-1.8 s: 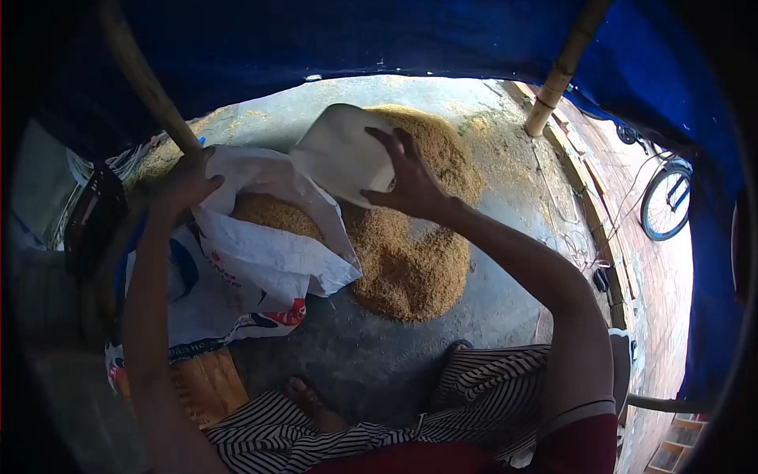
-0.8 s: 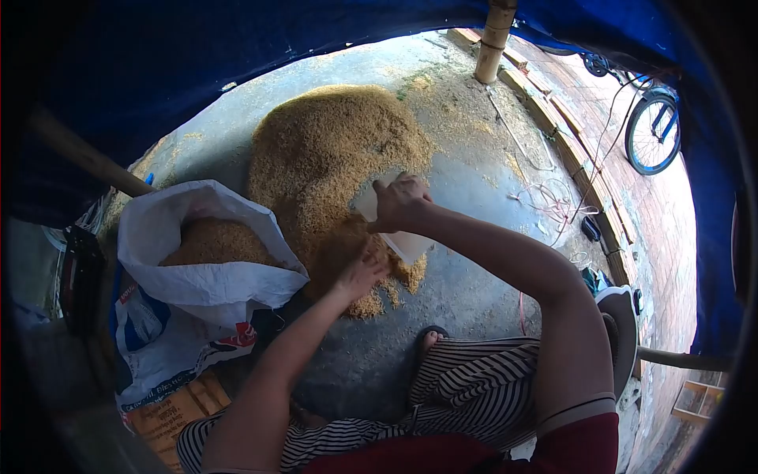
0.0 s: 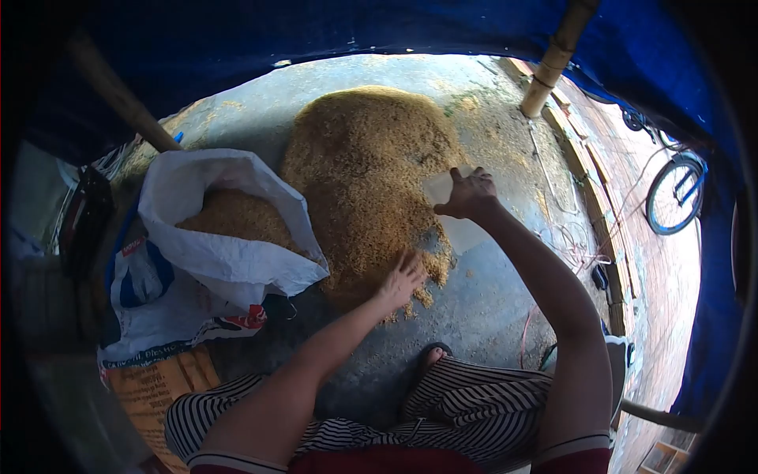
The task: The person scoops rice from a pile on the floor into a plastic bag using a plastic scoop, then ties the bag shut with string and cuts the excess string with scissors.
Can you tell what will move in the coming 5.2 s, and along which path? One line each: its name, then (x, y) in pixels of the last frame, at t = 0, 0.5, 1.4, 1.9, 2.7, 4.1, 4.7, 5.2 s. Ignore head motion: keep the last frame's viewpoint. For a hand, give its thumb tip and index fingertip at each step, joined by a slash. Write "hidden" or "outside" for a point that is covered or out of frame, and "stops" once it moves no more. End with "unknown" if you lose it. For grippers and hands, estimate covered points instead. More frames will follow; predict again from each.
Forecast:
translucent white plastic scoop tub: (457, 209) (463, 168) (379, 66) (345, 77) (369, 148) (300, 120) (364, 161) (420, 161)
left hand: (412, 286)/(425, 272) (353, 320)/(346, 272) (365, 249)/(343, 197) (371, 244)/(345, 195) (362, 251)/(345, 210) (353, 252)/(351, 223) (358, 251)/(335, 208) (368, 263)/(341, 208)
right hand: (437, 210)/(455, 171) (449, 186)/(472, 150) (389, 83)/(376, 55) (351, 91)/(331, 73) (370, 186)/(353, 150) (302, 149)/(285, 131) (396, 199)/(369, 148) (424, 200)/(424, 147)

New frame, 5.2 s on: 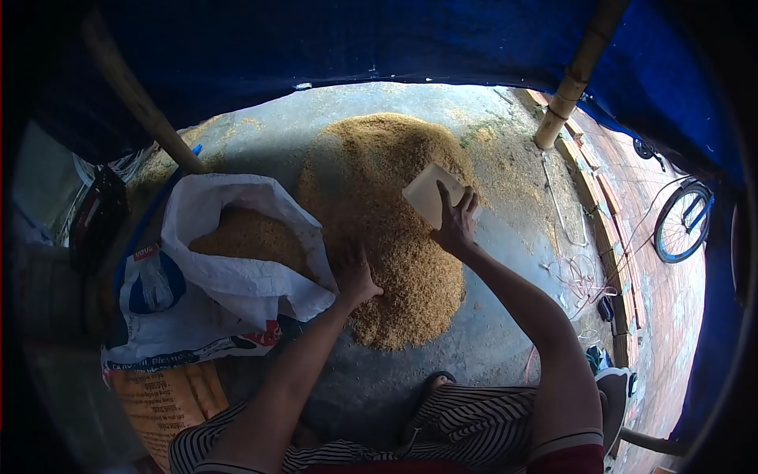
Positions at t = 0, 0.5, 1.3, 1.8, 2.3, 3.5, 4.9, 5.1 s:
translucent white plastic scoop tub: (436, 197) (411, 223) (285, 212) (199, 228) (197, 237) (378, 203) (442, 245) (446, 213)
white printed woven sack: (225, 268) (225, 268) (211, 286) (197, 286) (200, 286) (221, 268) stops
left hand: (380, 293)/(356, 238) (411, 245)/(410, 212) (219, 322)/(245, 302) (188, 345)/(207, 337) (180, 330)/(193, 322) (297, 332)/(312, 267) (422, 261)/(400, 211) (381, 251)/(349, 204)
right hand: (437, 234)/(441, 183) (432, 232)/(447, 210) (320, 223)/(327, 185) (216, 266)/(200, 214) (223, 266)/(192, 223) (386, 221)/(417, 164) (460, 239)/(469, 226) (454, 212)/(478, 192)

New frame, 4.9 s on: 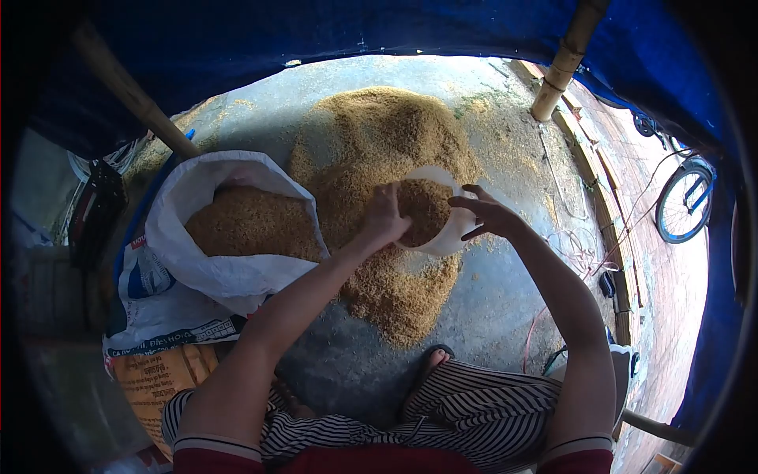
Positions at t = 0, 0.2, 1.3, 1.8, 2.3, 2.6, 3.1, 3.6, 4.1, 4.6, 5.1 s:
translucent white plastic scoop tub: (435, 211) (438, 178) (378, 171) (400, 185) (315, 183) (208, 215) (166, 208) (167, 219) (168, 231) (258, 165) (467, 134)
white printed woven sack: (216, 249) (216, 249) (216, 249) (216, 249) (205, 257) (198, 263) (187, 266) (189, 270) (191, 266) (208, 247) (215, 250)
left hand: (415, 228)/(391, 178) (374, 221)/(340, 174) (365, 228)/(339, 190) (407, 193)/(396, 159) (263, 295)/(264, 271) (248, 314)/(257, 306) (221, 324)/(226, 318) (216, 308)/(226, 301) (220, 311)/(234, 301) (245, 300)/(253, 280) (363, 272)/(373, 213)
right hand: (452, 204)/(462, 192) (446, 177)/(472, 159) (390, 206)/(395, 152) (430, 211)/(428, 178) (365, 163)/(371, 162) (247, 202)/(262, 175) (205, 229)/(189, 186) (227, 231)/(188, 213) (245, 247)/(202, 238) (308, 198)/(329, 132) (458, 157)/(490, 124)

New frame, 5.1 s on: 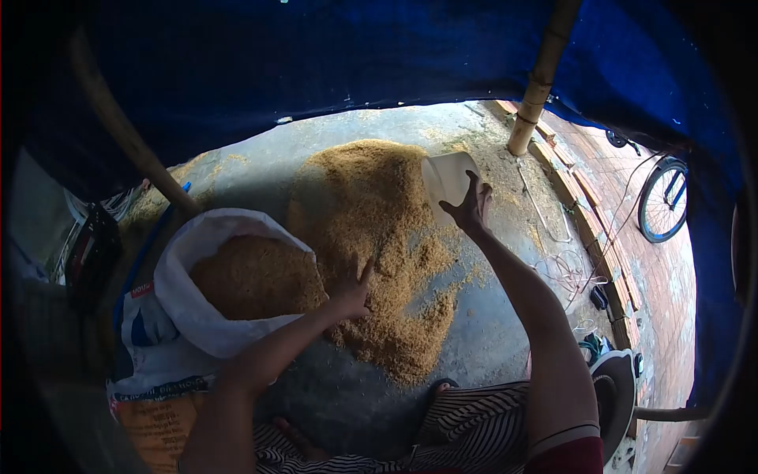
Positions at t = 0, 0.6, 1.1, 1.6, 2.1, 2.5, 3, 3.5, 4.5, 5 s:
translucent white plastic scoop tub: (451, 184) (416, 131) (403, 154) (372, 230) (332, 197) (344, 214) (417, 203) (437, 233) stops
white printed woven sack: (220, 299) (220, 299) (220, 299) (220, 299) (220, 299) (220, 299) (214, 303) (202, 303) (193, 313) (189, 310)
left hand: (366, 318)/(371, 263) (369, 305)/(362, 254) (369, 304)/(361, 253) (371, 310)/(358, 268) (367, 315)/(350, 286) (341, 312)/(337, 285) (330, 314)/(329, 303) (270, 302)/(270, 292) (207, 290)/(195, 276) (129, 303)/(124, 286)
right hand: (444, 205)/(470, 171) (421, 149)/(410, 125) (401, 172)/(388, 150) (388, 258)/(365, 214) (341, 210)/(315, 195) (362, 232)/(332, 219) (430, 206)/(451, 199) (334, 258)/(341, 258) (250, 252)/(253, 248) (229, 215)/(222, 212)

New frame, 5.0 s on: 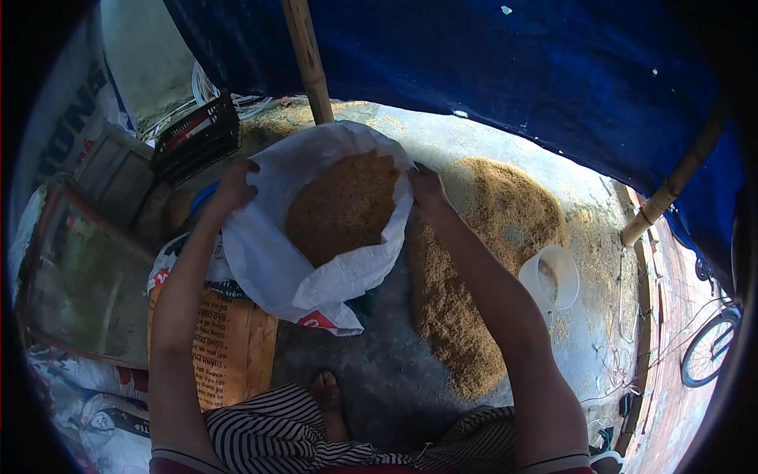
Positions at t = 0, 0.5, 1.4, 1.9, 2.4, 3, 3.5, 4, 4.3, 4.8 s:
translucent white plastic scoop tub: (550, 280) (550, 280) (550, 280) (550, 280) (546, 281) (547, 278) (530, 267) (490, 197) (451, 183) (466, 248)
white printed woven sack: (306, 232) (307, 193) (327, 210) (325, 214) (296, 199) (329, 209) (337, 207) (324, 206) stops
left hand: (251, 193)/(254, 174) (233, 98)/(235, 81) (317, 135)/(317, 105) (374, 219)/(381, 209) (314, 181)/(312, 178) (374, 181)/(371, 176) (422, 247)/(426, 233) (377, 221)/(381, 203) (374, 222)/(378, 202) (379, 226)/(382, 207)
right hand: (409, 170)/(400, 164) (419, 129)/(413, 122) (423, 232)/(429, 212) (427, 210)/(421, 211) (558, 247)/(565, 235) (558, 301)/(556, 307) (557, 272)/(569, 262) (496, 223)/(519, 174) (462, 198)/(450, 170) (484, 268)/(473, 234)

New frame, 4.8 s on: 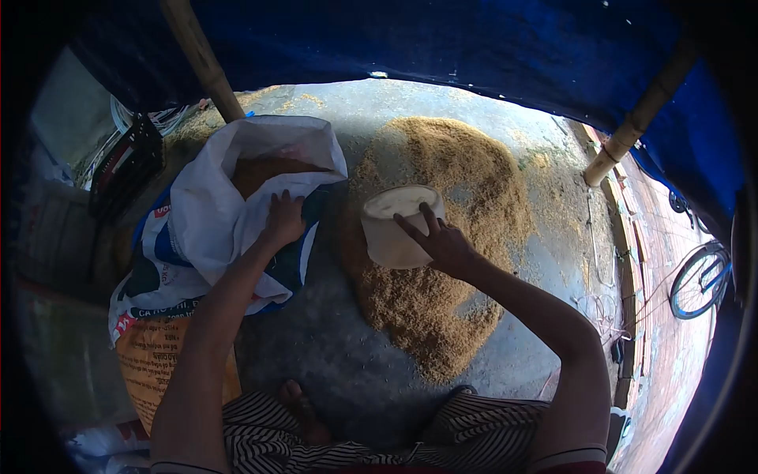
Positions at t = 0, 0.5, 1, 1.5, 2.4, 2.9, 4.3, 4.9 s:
translucent white plastic scoop tub: (402, 226) (502, 208) (463, 223) (452, 243) (493, 252) (471, 266) (266, 172) (225, 179)
white printed woven sack: (235, 220) (248, 219) (248, 219) (248, 219) (248, 219) (248, 219) (220, 231) (209, 241)
left hand: (302, 221)/(302, 199) (361, 292)/(351, 233) (392, 292)/(381, 238) (448, 271)/(423, 218) (383, 328)/(386, 274) (433, 303)/(431, 255) (314, 290)/(336, 254) (289, 297)/(318, 267)
right hand: (424, 249)/(399, 216) (492, 235)/(515, 185) (459, 255)/(482, 199) (446, 258)/(481, 215) (491, 265)/(516, 220) (469, 285)/(499, 238) (314, 151)/(356, 131) (260, 211)/(261, 151)

